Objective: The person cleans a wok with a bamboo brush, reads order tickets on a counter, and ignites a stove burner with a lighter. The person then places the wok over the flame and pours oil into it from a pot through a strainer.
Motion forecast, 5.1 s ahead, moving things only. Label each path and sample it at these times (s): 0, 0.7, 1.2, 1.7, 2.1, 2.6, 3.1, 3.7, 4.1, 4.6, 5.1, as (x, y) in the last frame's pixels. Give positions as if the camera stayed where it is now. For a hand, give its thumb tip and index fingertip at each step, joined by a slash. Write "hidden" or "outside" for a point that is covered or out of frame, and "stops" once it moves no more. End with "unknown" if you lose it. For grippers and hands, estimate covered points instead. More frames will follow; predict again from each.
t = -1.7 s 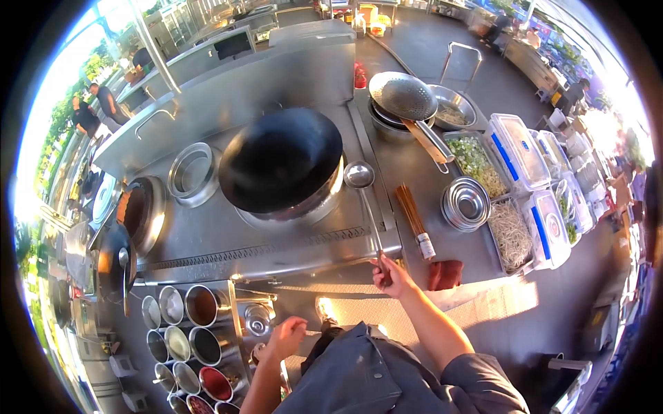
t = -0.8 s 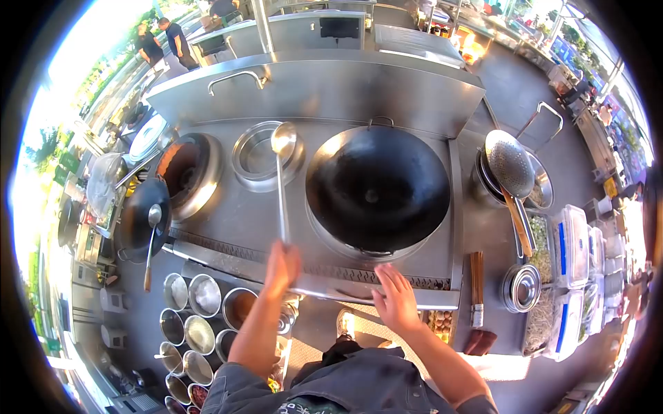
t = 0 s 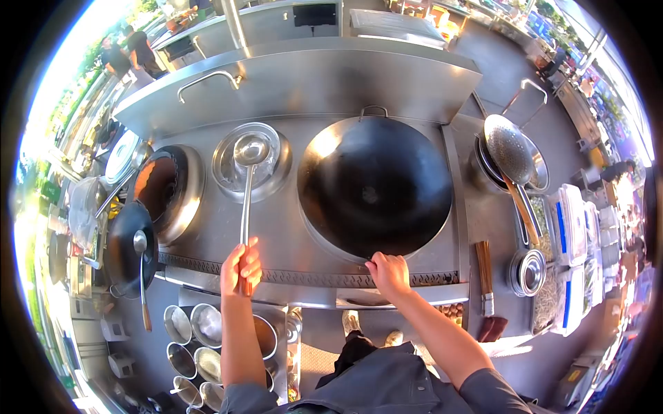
long steel ladle: (248, 197) (278, 212) (250, 175) (250, 185) (292, 129) (255, 186) (250, 261) (307, 296) (312, 292) (390, 246) (440, 234)
left hand: (241, 246)/(255, 240) (279, 301)/(275, 301) (251, 192)/(250, 198) (253, 214)/(251, 218) (280, 158)/(282, 165) (249, 213)/(256, 217) (253, 313)/(259, 308) (330, 366)/(321, 357) (362, 357)/(361, 353) (424, 347)/(428, 337) (372, 259)/(382, 262)
right hand: (369, 264)/(378, 267) (427, 317)/(434, 304) (446, 348)/(454, 339) (449, 347)/(457, 339) (449, 344)/(456, 337) (451, 351)/(458, 345) (449, 346)/(456, 338) (458, 353)/(462, 344) (443, 350)/(441, 342) (410, 361)/(405, 356) (440, 334)/(442, 332)

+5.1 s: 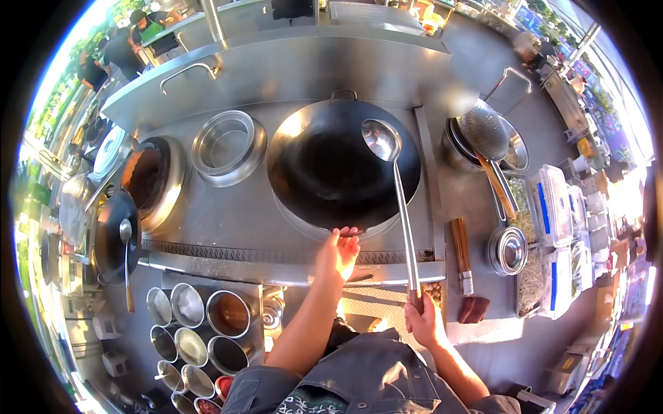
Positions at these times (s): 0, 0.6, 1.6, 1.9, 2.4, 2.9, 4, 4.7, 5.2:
long steel ladle: (401, 202) (372, 224) (375, 232) (377, 229) (385, 212) (446, 241) (427, 242) stops
large black wok: (344, 166) (340, 185) (390, 177) (389, 176) (347, 180) (346, 166) (352, 162) stops
dark red cloth: (472, 309) (472, 309) (472, 309) (472, 309) (472, 309) (472, 309) (468, 300) (435, 273) (474, 216)
left hand: (336, 230)/(345, 232) (312, 240)/(323, 253) (407, 244)/(397, 267) (393, 252)/(385, 271) (329, 244)/(336, 251) (340, 229)/(349, 234) (472, 295)/(468, 284) (435, 270)/(435, 260) (476, 206)/(478, 202)
right hand: (406, 305)/(409, 304) (403, 309)/(406, 301) (390, 328)/(395, 323) (387, 329)/(392, 325) (401, 314)/(405, 313) (434, 315)/(439, 314) (473, 305)/(475, 297) (478, 210)/(485, 201) (498, 190)/(499, 196)

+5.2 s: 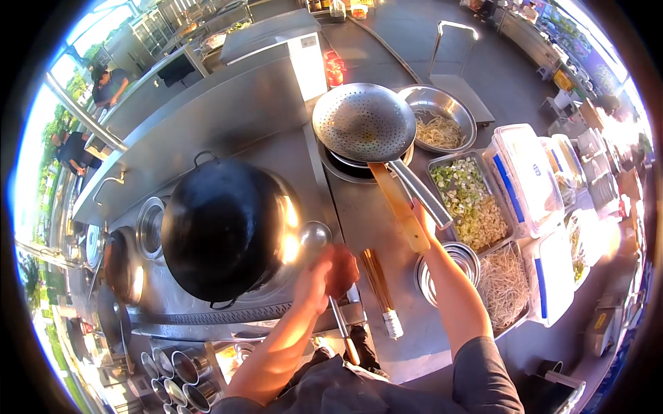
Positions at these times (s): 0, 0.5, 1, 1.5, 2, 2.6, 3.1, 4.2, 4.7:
dark red cloth: (341, 269) (354, 178) (360, 181) (339, 202) (274, 241) (169, 267) (162, 266) (151, 251) (152, 274)
perforated steel skimmer: (365, 123) (382, 111) (407, 105) (412, 103) (408, 95) (346, 152) (298, 204) (298, 216) (325, 209)
nested mesh strainers with wooden and wire handles: (371, 162) (392, 156) (415, 155) (425, 159) (420, 158) (366, 233) (326, 279) (324, 291) (337, 278)
steel oil pot: (357, 166) (359, 154) (360, 149) (356, 160) (309, 186) (201, 237) (193, 255) (182, 247) (182, 246)
left hand: (331, 262)/(340, 251) (346, 178)/(347, 177) (355, 171)/(352, 176) (335, 191)/(333, 193) (275, 225)/(270, 225) (168, 254)/(169, 255) (163, 260)/(165, 257) (151, 247)/(150, 241) (150, 261)/(152, 260)
right hand: (402, 206)/(408, 211) (431, 210)/(439, 209) (457, 211)/(461, 214) (464, 214)/(473, 223) (466, 233)/(470, 222) (418, 304)/(425, 299) (380, 342)/(387, 333) (381, 351)/(385, 350) (385, 341)/(392, 332)

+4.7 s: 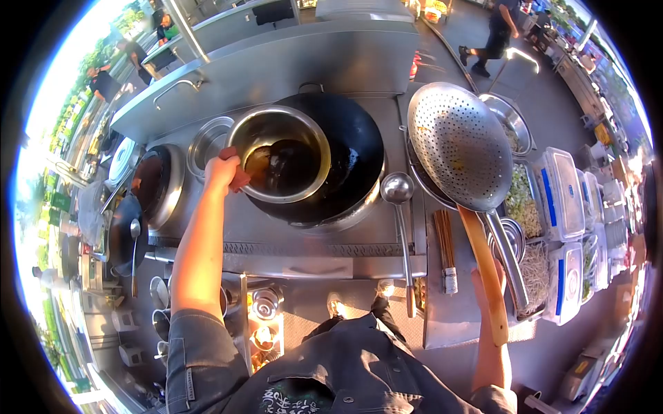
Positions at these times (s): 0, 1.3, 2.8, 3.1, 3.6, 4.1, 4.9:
dark red cloth: (235, 172) (234, 200) (247, 200) (249, 202) (244, 201) (252, 202) (252, 202)
perforated steel skimmer: (460, 147) (492, 162) (456, 155) (459, 153) (541, 176) (528, 198) (527, 199)
nested mesh strainers with wooden and wire handles: (456, 204) (482, 201) (457, 193) (457, 193) (457, 193) (457, 193) (451, 152)
steel oil pot: (279, 154) (276, 167) (290, 167) (290, 167) (285, 164) (290, 166) (292, 168)
left hand: (237, 157)/(236, 159) (235, 184)/(232, 187) (248, 185)/(243, 189) (248, 185)/(244, 189) (245, 185)/(241, 184) (252, 186)/(248, 189) (252, 187)/(248, 193)
right hand: (476, 271)/(483, 263) (484, 260)/(484, 260) (463, 248)/(472, 245) (468, 250)/(475, 249) (529, 268)/(532, 269) (530, 266)/(535, 266) (455, 223)/(464, 226)

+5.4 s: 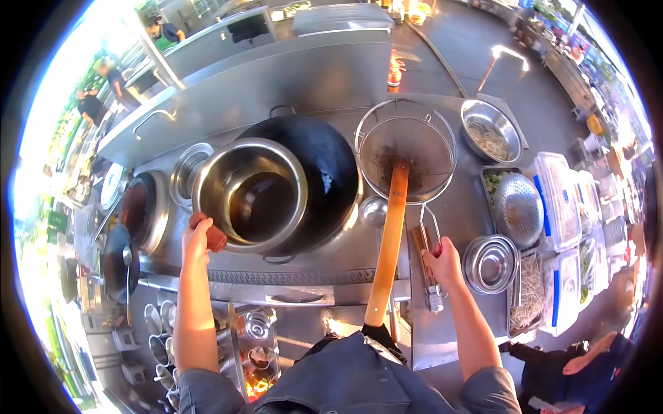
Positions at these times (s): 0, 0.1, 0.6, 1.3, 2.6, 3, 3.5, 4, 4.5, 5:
dark red cloth: (211, 234) (201, 226) (182, 172) (200, 168) (153, 204) (145, 222) (143, 197) (160, 188) (244, 201) (390, 198)
nested mesh strainers with wooden and wire handles: (405, 152) (378, 159) (280, 202) (265, 213) (261, 206) (246, 205) (233, 186) (232, 174) (241, 150) (432, 137)
steel oil pot: (250, 195) (241, 191) (204, 182) (212, 183) (177, 184) (149, 194) (152, 205) (170, 198) (256, 182) (418, 179)
left hand: (207, 219)/(207, 222) (199, 210)/(199, 213) (175, 173)/(176, 164) (205, 181)/(192, 172) (146, 192)/(146, 191) (133, 212)/(136, 213) (140, 200)/(140, 194) (157, 189)/(158, 181) (234, 189)/(235, 192) (385, 180)/(379, 182)
right hand: (423, 252)/(438, 254) (405, 258)/(420, 259) (326, 278)/(340, 276) (310, 282)/(322, 280) (315, 282)/(328, 279) (318, 278)/(331, 273) (325, 261)/(338, 258) (330, 255)/(345, 252) (342, 244)/(358, 244) (453, 243)/(470, 247)

